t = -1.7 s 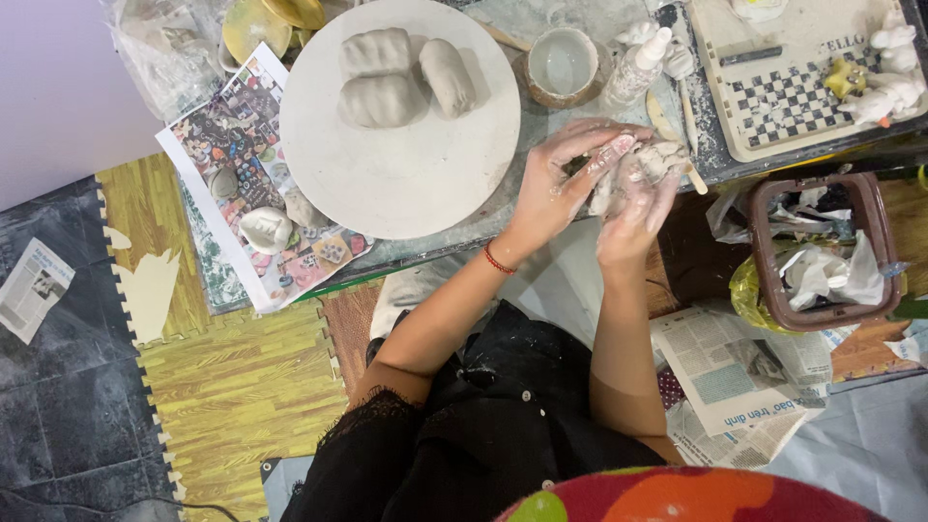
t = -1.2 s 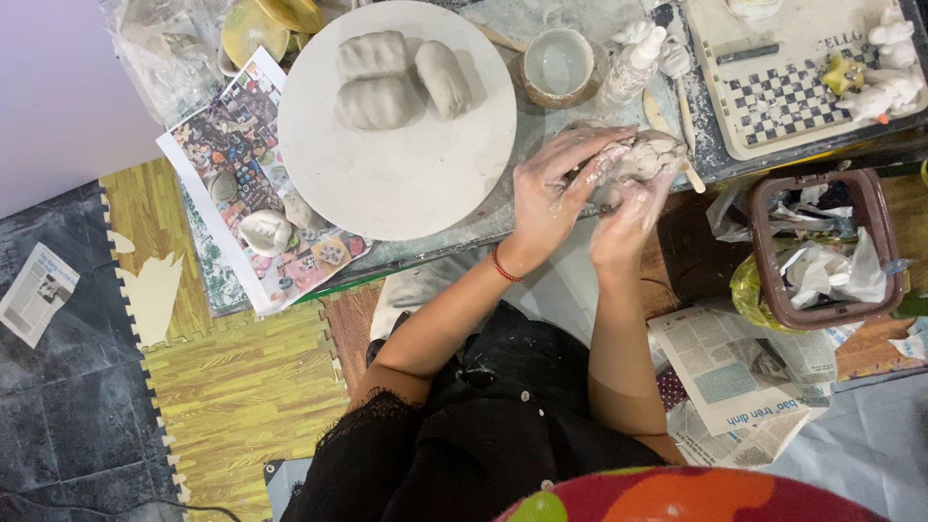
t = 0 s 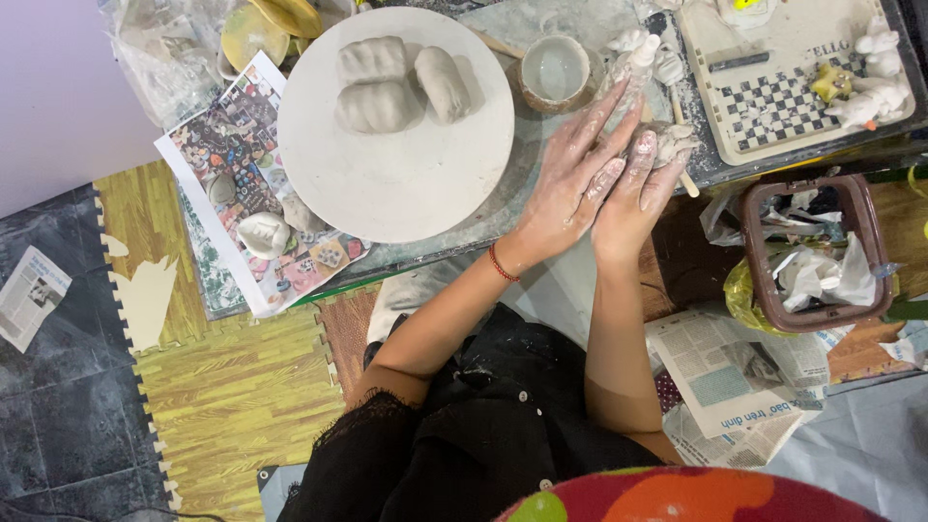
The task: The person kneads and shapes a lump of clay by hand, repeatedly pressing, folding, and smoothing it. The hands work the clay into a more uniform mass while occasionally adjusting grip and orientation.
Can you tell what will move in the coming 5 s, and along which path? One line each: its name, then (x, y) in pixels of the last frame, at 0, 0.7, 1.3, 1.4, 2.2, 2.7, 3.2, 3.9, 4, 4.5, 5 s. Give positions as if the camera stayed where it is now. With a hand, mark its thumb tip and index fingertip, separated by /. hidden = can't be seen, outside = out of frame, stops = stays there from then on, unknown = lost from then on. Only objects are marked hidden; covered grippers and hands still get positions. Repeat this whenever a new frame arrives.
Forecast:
large grey clay lump: (664, 145) (640, 137) (629, 145) (619, 146) (622, 159) (636, 162) (625, 160) (662, 163) (651, 160) (621, 200) (609, 203)
left hand: (616, 167)/(629, 112) (602, 113)/(632, 107) (602, 131)/(609, 115) (599, 122)/(602, 102) (596, 155)/(617, 116) (625, 177)/(620, 127) (593, 172)/(592, 91) (556, 123)/(616, 85) (553, 116)/(631, 89) (552, 121)/(624, 103) (550, 124)/(624, 102)
right hand: (647, 139)/(685, 110) (671, 143)/(690, 93) (625, 171)/(674, 90) (615, 185)/(651, 93) (619, 141)/(610, 125) (726, 149)/(665, 78) (671, 135)/(622, 92) (759, 118)/(693, 147) (740, 175)/(683, 144) (634, 197)/(632, 217) (646, 174)/(666, 144)

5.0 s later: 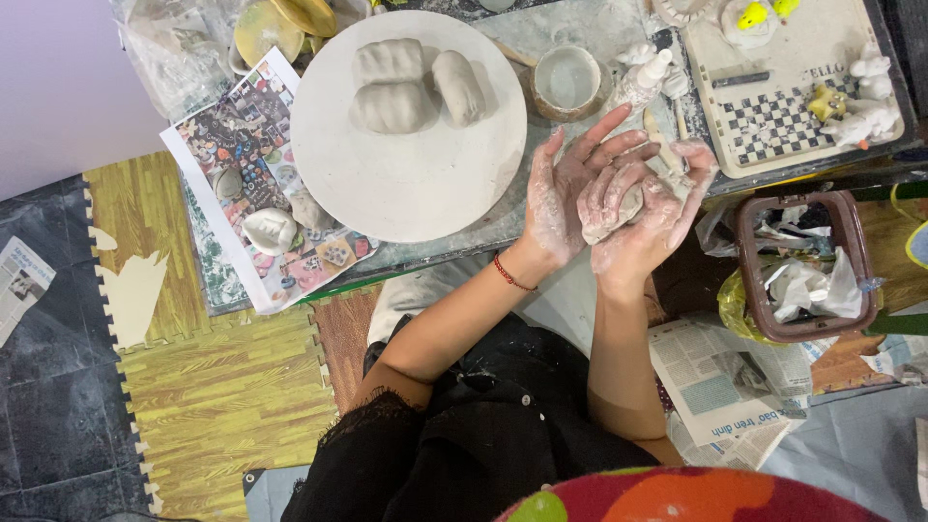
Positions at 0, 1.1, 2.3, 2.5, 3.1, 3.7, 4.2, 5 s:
large grey clay lump: (615, 207) (559, 209) (532, 189) (529, 194) (543, 209) (541, 213) (551, 229) (543, 231)
left hand: (557, 130)/(627, 111) (574, 175)/(566, 157) (511, 117)/(545, 142) (513, 120)/(553, 93) (512, 130)/(575, 79) (506, 144)/(577, 81) (513, 153)/(603, 82) (526, 190)/(626, 96)
right hand: (653, 180)/(671, 152) (558, 235)/(665, 157) (686, 218)/(659, 195) (539, 236)/(647, 148) (553, 218)/(562, 171) (564, 214)/(570, 168) (574, 228)/(607, 179) (586, 226)/(587, 171)

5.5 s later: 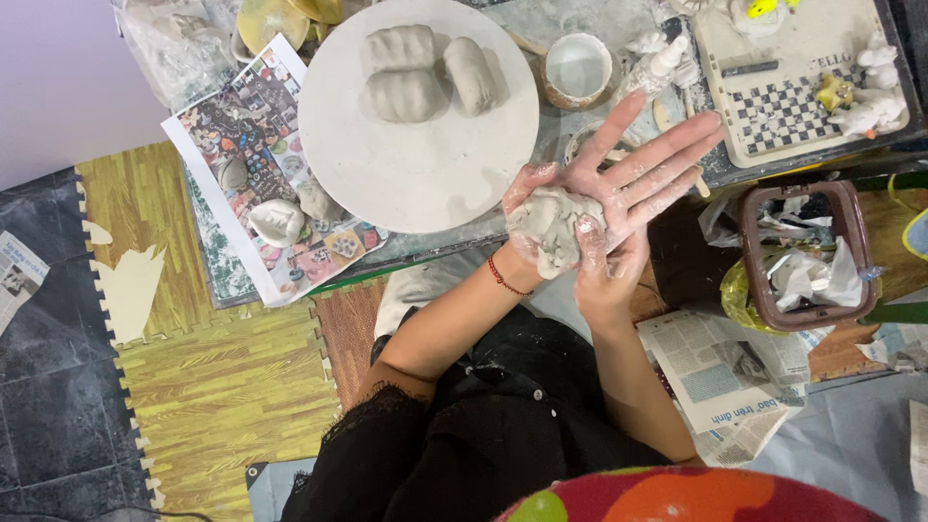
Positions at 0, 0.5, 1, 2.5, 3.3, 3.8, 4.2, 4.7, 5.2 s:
large grey clay lump: (555, 226) (555, 228) (561, 238) (565, 251) (595, 253) (601, 245) (613, 219) (595, 220) (640, 170)
left hand: (539, 171)/(639, 95) (561, 179)/(656, 89) (566, 192)/(669, 100) (577, 209)/(674, 137) (640, 218)/(667, 90) (571, 195)/(663, 113) (590, 158)/(657, 90) (539, 134)/(608, 83) (551, 171)/(519, 116)
right hand: (583, 227)/(603, 188) (598, 204)/(600, 174) (598, 225)/(617, 185) (590, 229)/(603, 199) (619, 261)/(612, 183) (615, 237)/(613, 195) (582, 214)/(622, 185) (526, 257)/(634, 168) (668, 109)/(642, 144)

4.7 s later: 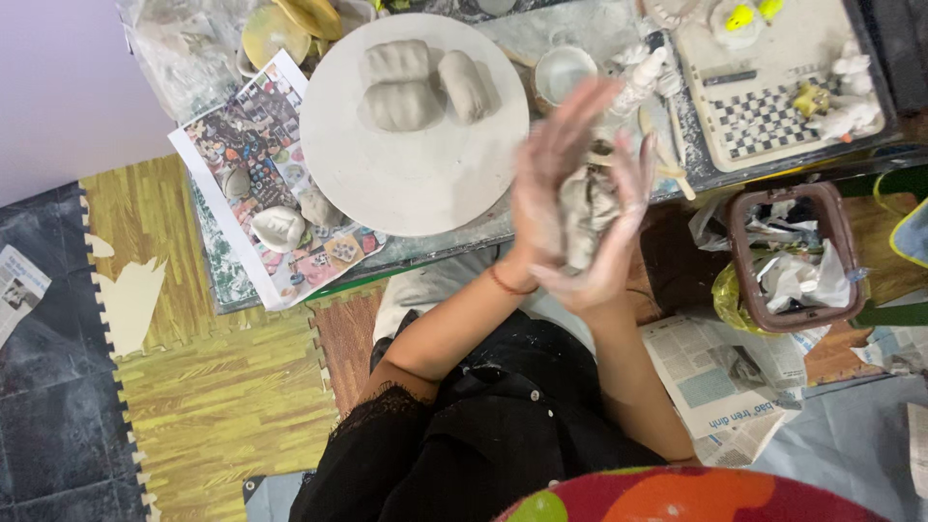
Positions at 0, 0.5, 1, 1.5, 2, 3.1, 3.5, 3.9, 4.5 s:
large grey clay lump: (587, 215) (633, 167) (547, 208) (580, 227) (624, 217) (523, 193) (529, 203) (529, 217) (549, 239)
left hand: (532, 132)/(598, 82) (545, 168)/(513, 115) (523, 151)/(555, 162) (570, 210)/(604, 185) (506, 186)/(532, 134) (451, 153)/(503, 149) (446, 180)/(515, 88) (433, 235)/(499, 92) (483, 258)/(557, 163)
right hand: (521, 251)/(623, 163) (658, 108)/(634, 142) (538, 240)/(557, 155) (585, 248)/(613, 168) (713, 190)/(643, 224) (555, 231)/(569, 138) (551, 207)/(544, 134) (556, 199)/(542, 148) (629, 202)/(548, 151)

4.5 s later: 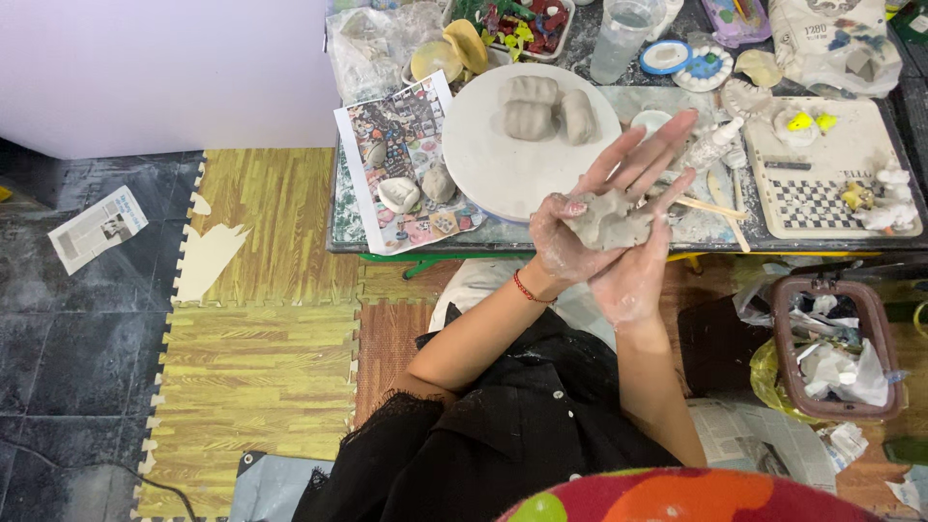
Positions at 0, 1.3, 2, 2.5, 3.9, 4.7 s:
large grey clay lump: (608, 220) (589, 225) (601, 242) (589, 214) stops
small grey clay piece: hidden hidden hidden (646, 231) (671, 264) (642, 262)
left hand: (562, 201)/(637, 129) (566, 215)/(620, 133) (583, 208)/(670, 152) (557, 189)/(634, 159) (566, 192)/(627, 180) (564, 187)/(616, 169)
right hand: (674, 214)/(612, 176) (612, 229)/(621, 209) (617, 258)/(608, 269) (628, 235)/(616, 227) (671, 266)/(639, 266) (635, 274)/(611, 260)

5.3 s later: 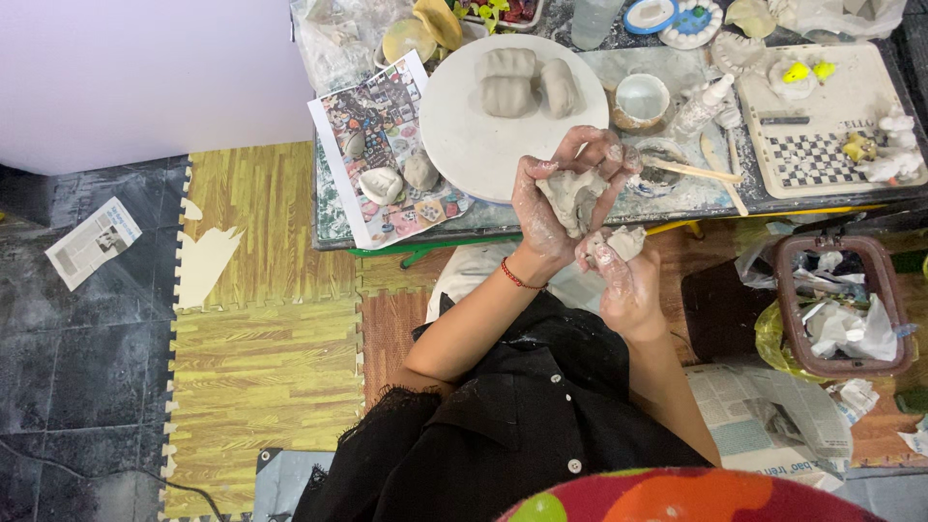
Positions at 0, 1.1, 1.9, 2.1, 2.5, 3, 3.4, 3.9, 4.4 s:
small grey clay piece: (624, 244) (616, 249) (619, 237) (640, 229) (638, 254) (649, 245) (646, 251) (658, 246) (658, 263)
left hand: (547, 168)/(594, 151) (551, 167)/(596, 154) (552, 171)/(601, 162) (539, 168)/(595, 160) (541, 174)/(604, 174) (539, 173)/(599, 171) (544, 170)/(604, 167) (544, 174)/(613, 171) (540, 179)/(614, 169)
right hand: (607, 251)/(588, 255) (619, 243)/(601, 243) (625, 238)/(605, 245) (661, 239)/(620, 237) (643, 237)/(621, 256) (676, 214)/(641, 220) (679, 210)/(660, 250) (685, 224)/(657, 204) (682, 241)/(705, 225)

